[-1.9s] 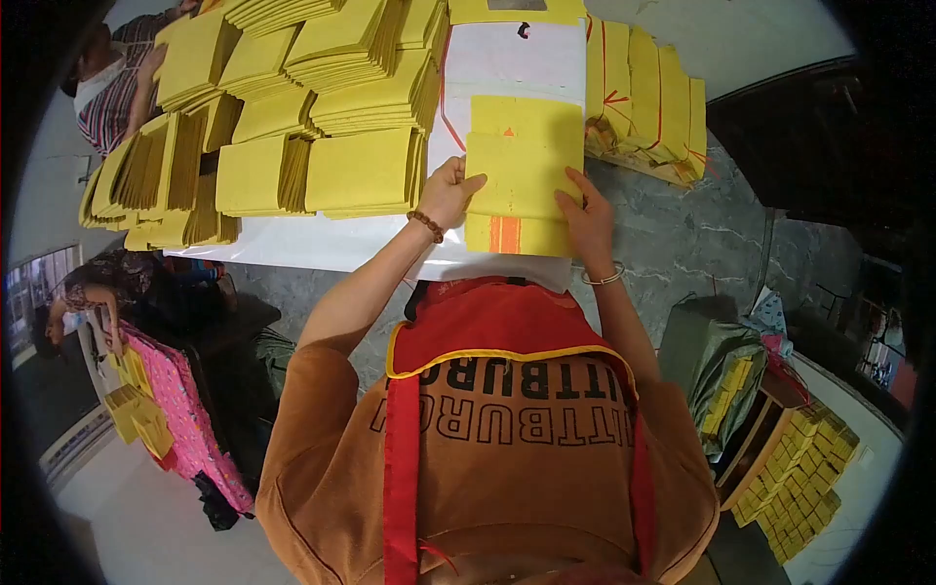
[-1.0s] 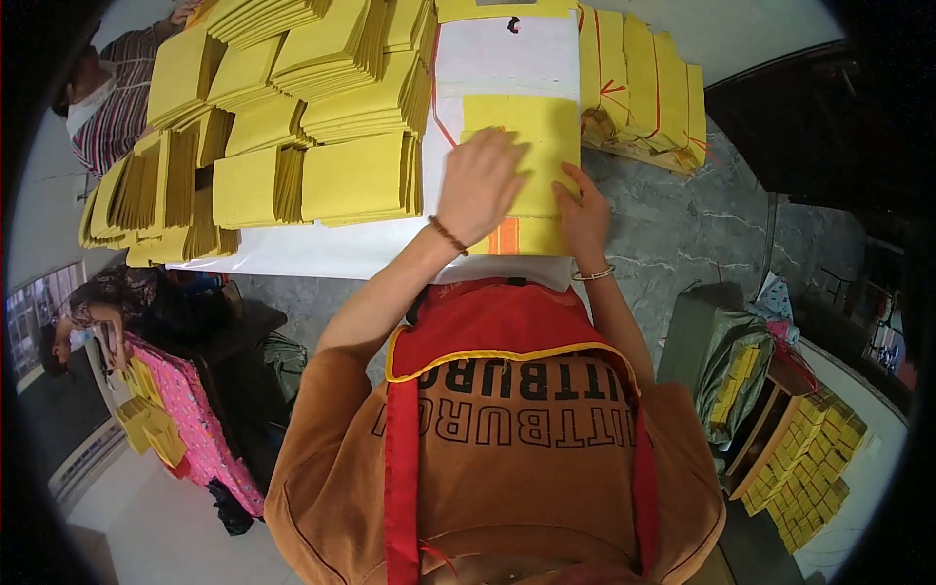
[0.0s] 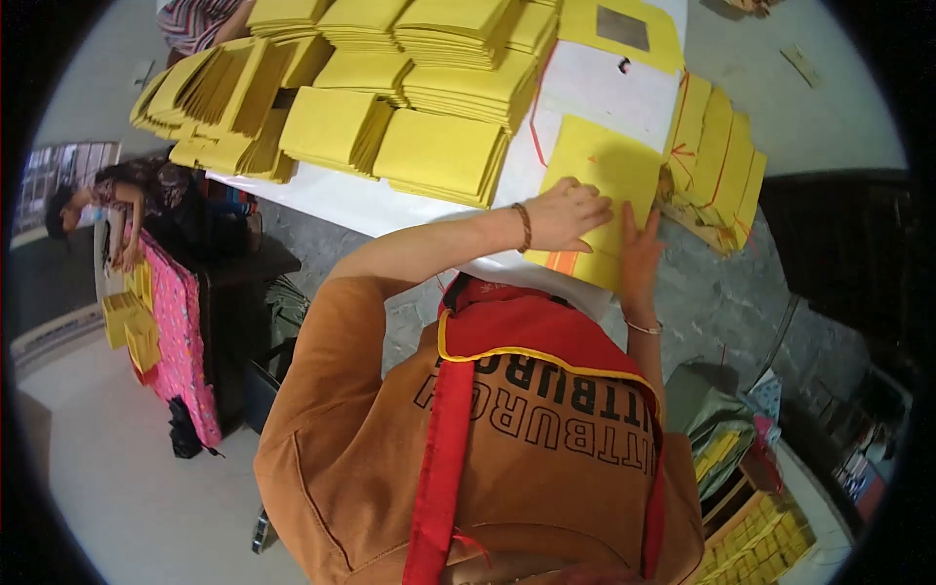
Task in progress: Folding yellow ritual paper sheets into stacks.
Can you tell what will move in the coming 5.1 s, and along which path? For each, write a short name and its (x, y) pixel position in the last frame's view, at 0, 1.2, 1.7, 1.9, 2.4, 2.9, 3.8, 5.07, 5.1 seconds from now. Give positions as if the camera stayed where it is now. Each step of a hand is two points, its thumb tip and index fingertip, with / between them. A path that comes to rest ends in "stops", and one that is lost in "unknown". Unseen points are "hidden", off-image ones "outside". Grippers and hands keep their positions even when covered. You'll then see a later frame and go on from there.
yellow ritual paper bundle: (592, 219) (442, 150) (441, 147) (436, 145) stops
left hand: (588, 248)/(614, 213) (437, 185)/(457, 158) (454, 187)/(457, 151) (455, 188)/(458, 153) (551, 270)/(570, 254) (558, 257)/(559, 248) (553, 234)/(555, 236) (542, 268)/(580, 253) (542, 269)/(580, 252)
right hand: (629, 231)/(627, 200) (669, 243)/(655, 223) (654, 239)/(651, 221) (655, 244)/(655, 229) (634, 248)/(633, 236) (636, 251)/(622, 246) (612, 273)/(623, 244) (626, 257)/(624, 246) (626, 256)/(624, 246)

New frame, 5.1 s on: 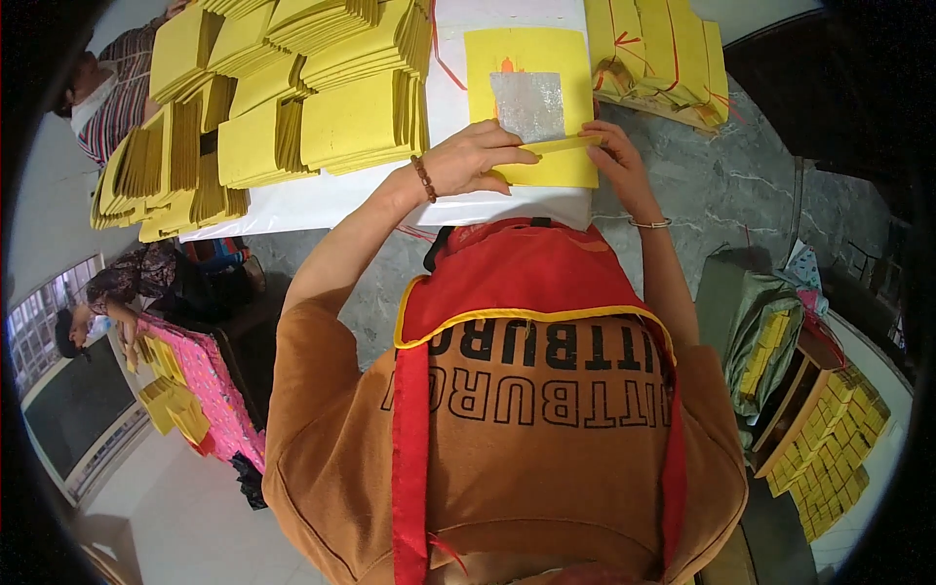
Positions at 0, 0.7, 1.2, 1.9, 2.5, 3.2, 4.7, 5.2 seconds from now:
yellow ritual paper bundle: (529, 105) (530, 107) (536, 124) (536, 120) (534, 119) (540, 114) (351, 109) (355, 118)
left hand: (504, 193)/(535, 160) (510, 160)/(519, 137) (478, 147)/(505, 136) (489, 126)/(483, 133) (484, 113)/(468, 83) (537, 157)/(543, 116) (349, 139)/(363, 104) (355, 170)/(359, 116)
right hand: (589, 149)/(584, 140) (581, 146)/(583, 125) (588, 156)/(588, 131) (575, 142)/(589, 109) (573, 142)/(579, 119) (532, 169)/(543, 130) (599, 124)/(592, 112) (570, 144)/(564, 120)

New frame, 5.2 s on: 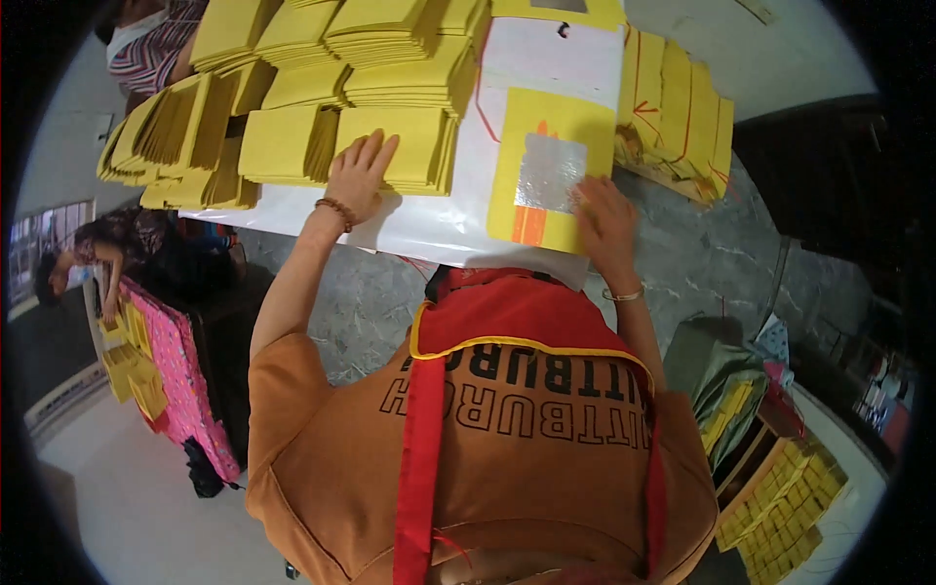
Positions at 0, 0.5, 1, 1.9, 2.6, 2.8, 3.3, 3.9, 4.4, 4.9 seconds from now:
left hand: (375, 190)/(393, 139) (525, 244)/(540, 217) (529, 212)/(527, 212) (518, 244)/(539, 227) (514, 245)/(538, 225) (514, 244)/(537, 223) (518, 242)/(531, 222) (518, 243)/(537, 221) (525, 223)/(531, 215) (512, 203)/(525, 162)
right hand: (582, 211)/(582, 189) (574, 214)/(574, 196) (604, 202)/(585, 191) (591, 222)/(586, 209) (596, 218)/(585, 198) (597, 217)/(586, 196) (597, 217)/(586, 198) (596, 223)/(595, 208) (601, 235)/(634, 196) (585, 208)/(586, 195)

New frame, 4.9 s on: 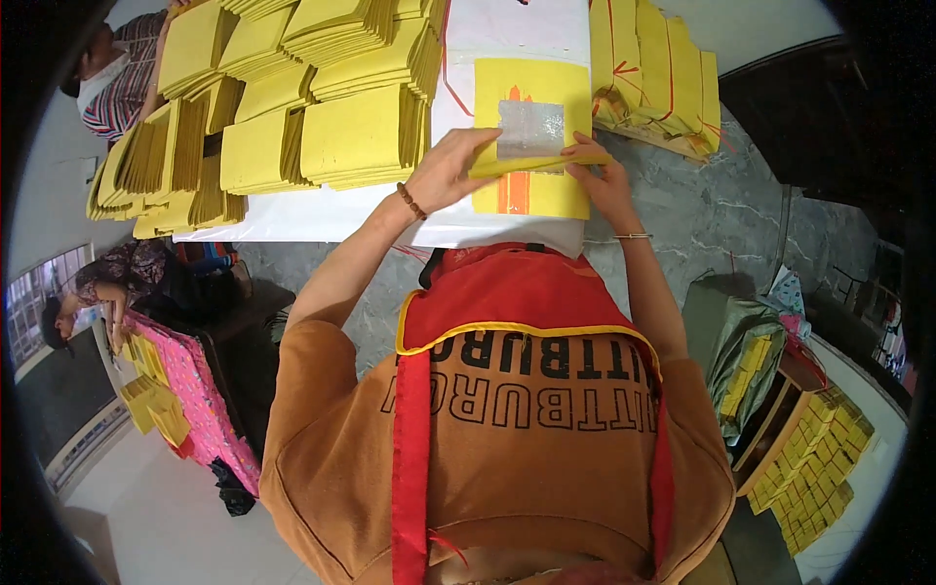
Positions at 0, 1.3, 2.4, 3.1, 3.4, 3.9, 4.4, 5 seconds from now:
yellow ritual paper bundle: (532, 154) (532, 151) (531, 156) (538, 126) (344, 121) (359, 136) (349, 130) (349, 130)
left hand: (491, 175)/(498, 131) (488, 166)/(466, 129) (555, 188)/(553, 142) (531, 149)/(543, 117) (343, 146)/(351, 113) (358, 169)/(375, 130) (441, 176)/(458, 148) (505, 177)/(503, 175)
right hand: (569, 170)/(568, 157) (567, 177)/(575, 149) (556, 195)/(567, 157) (625, 157)/(620, 135) (615, 167)/(607, 151) (596, 172)/(595, 156) (566, 184)/(564, 165) (596, 173)/(572, 169)

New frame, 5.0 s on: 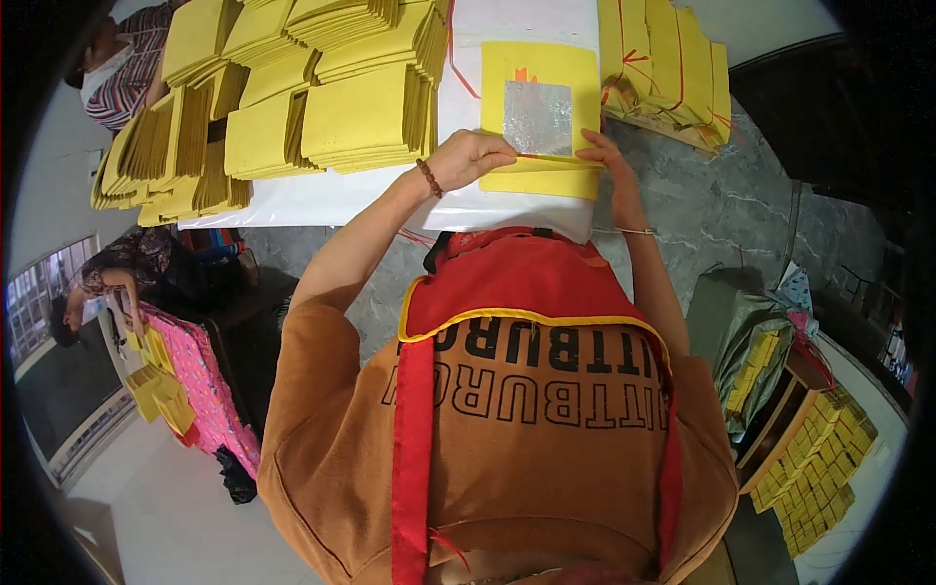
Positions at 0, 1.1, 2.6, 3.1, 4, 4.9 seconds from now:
yellow ritual paper bundle: (538, 117) (540, 119) (542, 140) stops
left hand: (512, 160)/(510, 158) (521, 181)/(544, 155) (513, 166)/(512, 135) (481, 167)/(512, 155) (502, 144)/(494, 134) (555, 173)/(559, 134)
right hand: (604, 158)/(580, 154) (583, 171)/(579, 145) (583, 151)/(582, 136) (585, 173)/(587, 151) (571, 170)/(582, 140) (545, 205)/(560, 165)

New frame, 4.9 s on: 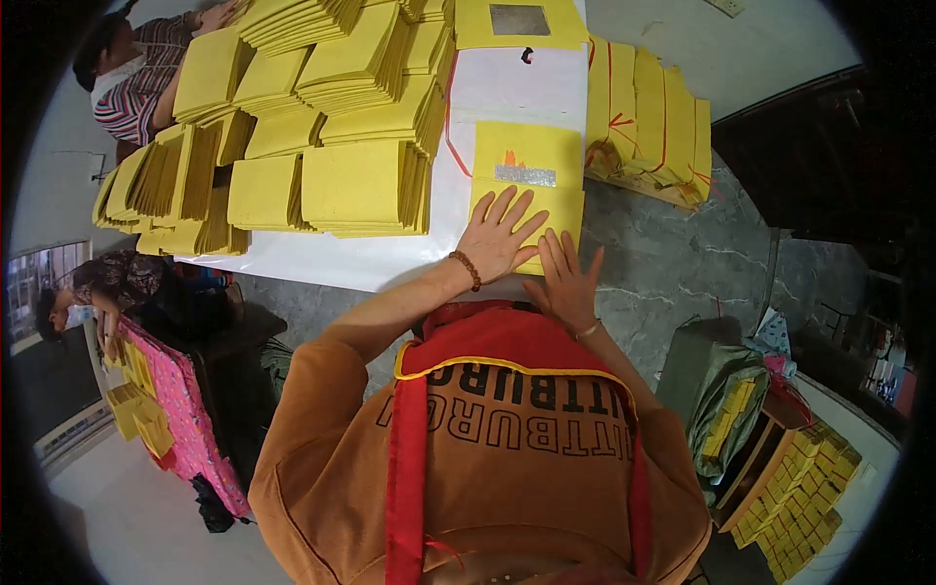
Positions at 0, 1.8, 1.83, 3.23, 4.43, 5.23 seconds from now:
yellow ritual paper bundle: (526, 222) (522, 91) stops
left hand: (537, 250)/(543, 213) (523, 116)/(537, 98) (523, 114)/(536, 97) (500, 236)/(499, 235) (489, 217)/(486, 210) (526, 203)/(520, 165)
right hand: (525, 279)/(541, 243) (571, 237)/(570, 227) (569, 237)/(567, 226) (578, 211)/(553, 213) (556, 242)/(558, 227) (561, 218)/(578, 190)

